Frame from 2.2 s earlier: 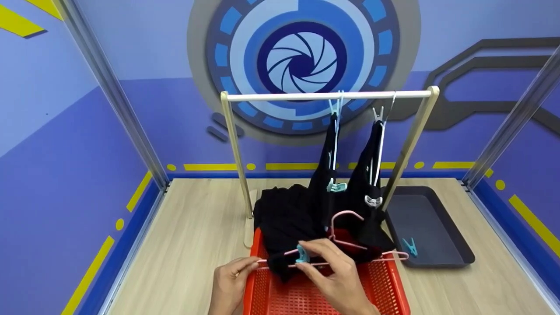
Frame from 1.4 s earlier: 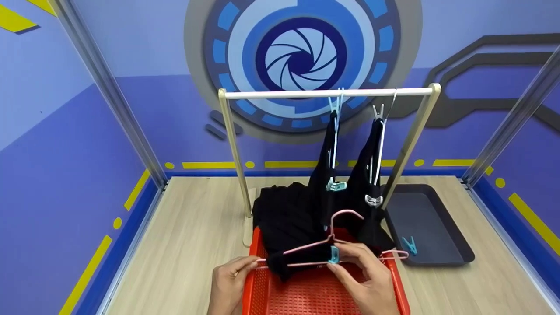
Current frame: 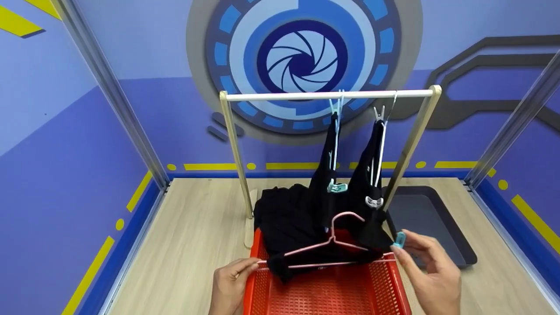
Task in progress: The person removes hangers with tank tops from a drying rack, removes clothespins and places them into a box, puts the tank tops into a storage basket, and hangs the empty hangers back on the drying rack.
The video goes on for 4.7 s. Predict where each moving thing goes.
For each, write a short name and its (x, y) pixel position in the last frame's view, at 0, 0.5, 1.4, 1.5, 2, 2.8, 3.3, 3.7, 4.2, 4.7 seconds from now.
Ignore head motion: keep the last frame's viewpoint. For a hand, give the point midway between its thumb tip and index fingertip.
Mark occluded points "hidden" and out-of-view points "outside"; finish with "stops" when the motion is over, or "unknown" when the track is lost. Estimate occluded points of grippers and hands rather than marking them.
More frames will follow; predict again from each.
teal clothespin: (399, 240) (419, 230) (431, 230) (433, 231) (436, 236) (434, 247) (433, 249) stops
right hand: (400, 242) (419, 231) (435, 232) (437, 233) (439, 237) (440, 247) (440, 250) (439, 250) (436, 242) (418, 232)

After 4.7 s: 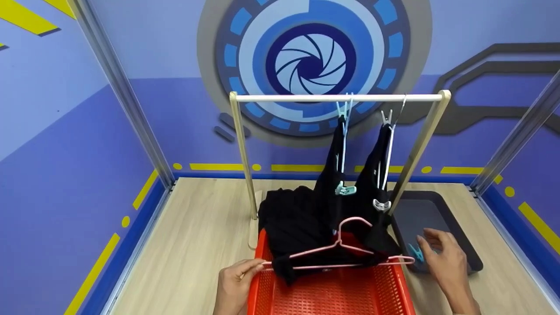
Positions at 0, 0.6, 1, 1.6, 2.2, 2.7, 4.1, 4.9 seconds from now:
pink plastic hanger: (339, 252) (339, 252) (339, 256) (341, 259) (340, 258) (338, 258) (348, 259) (358, 255)
left hand: (267, 265) (268, 266) (267, 266) (268, 267) (268, 264) (265, 257) (277, 259) (257, 254)
right hand: (424, 236) (403, 251) (393, 261) (374, 267) (371, 267) (369, 268) (379, 267) (392, 263)

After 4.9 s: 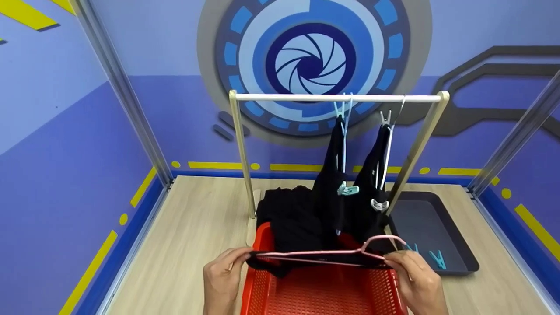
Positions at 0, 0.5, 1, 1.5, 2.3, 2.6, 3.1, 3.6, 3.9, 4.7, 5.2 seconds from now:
pink plastic hanger: (355, 255) (357, 253) (351, 256) (329, 263) (314, 265) (309, 264) (301, 263) (281, 260) (271, 260) (252, 247) (246, 234)
black tank top: (297, 234) (297, 232) (305, 239) (302, 240) (301, 239) (299, 240) (299, 240) (302, 243) stops
left hand: (255, 253) (260, 254) (263, 255) (275, 259) (280, 266) (277, 265) (269, 263) (250, 264) (240, 266) (221, 267) (228, 267)
right hand: (389, 263) (391, 262) (387, 266) (367, 269) (352, 272) (359, 273) (368, 271) (383, 269) (380, 276) (368, 280) (358, 285)

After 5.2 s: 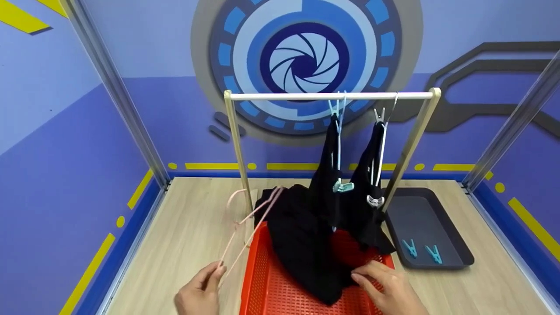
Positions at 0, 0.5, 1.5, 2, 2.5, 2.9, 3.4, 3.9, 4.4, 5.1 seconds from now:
black tank top: (299, 243) (299, 244) (292, 235) (288, 236) (287, 235) (287, 232) (281, 228) (286, 234) (281, 236) (285, 232)
left hand: (226, 267) (239, 266) (242, 267) (242, 266) (240, 263) (241, 264) (241, 264) (241, 263) (241, 263) (237, 262)
right hand: (355, 280) (339, 284) (293, 248) (290, 230) (297, 227) (296, 220) (291, 228) (290, 264) (280, 228) (291, 212)

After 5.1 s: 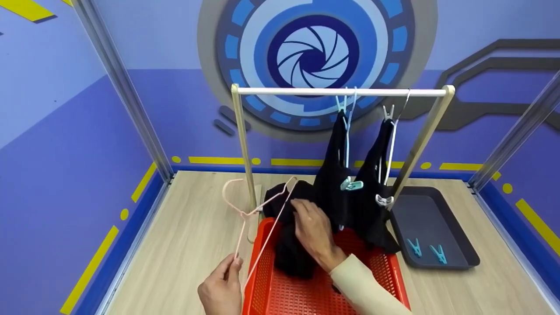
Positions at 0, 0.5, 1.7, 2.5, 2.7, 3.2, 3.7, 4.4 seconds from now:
black tank top: (290, 229) (288, 237) (287, 245) (288, 261) (290, 262) (289, 261) (286, 279) (295, 280)
right hand: (297, 209) (290, 251) (293, 211) (283, 223) (282, 223) (288, 218) (283, 275) (322, 270)

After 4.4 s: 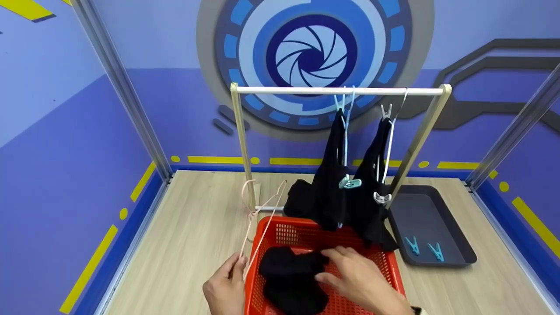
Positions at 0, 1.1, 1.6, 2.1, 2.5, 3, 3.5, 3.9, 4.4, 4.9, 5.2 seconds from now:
pink plastic hanger: (257, 222) (258, 222) (259, 222) (260, 219) (258, 204) (255, 179) (260, 164) (262, 157) (263, 143) (262, 136) (263, 136)
left hand: (246, 257) (248, 256) (248, 257) (249, 254) (245, 239) (239, 216) (244, 199) (246, 192) (245, 175) (246, 165) (247, 165)
right hand: (321, 268) (401, 262) (396, 269) stops

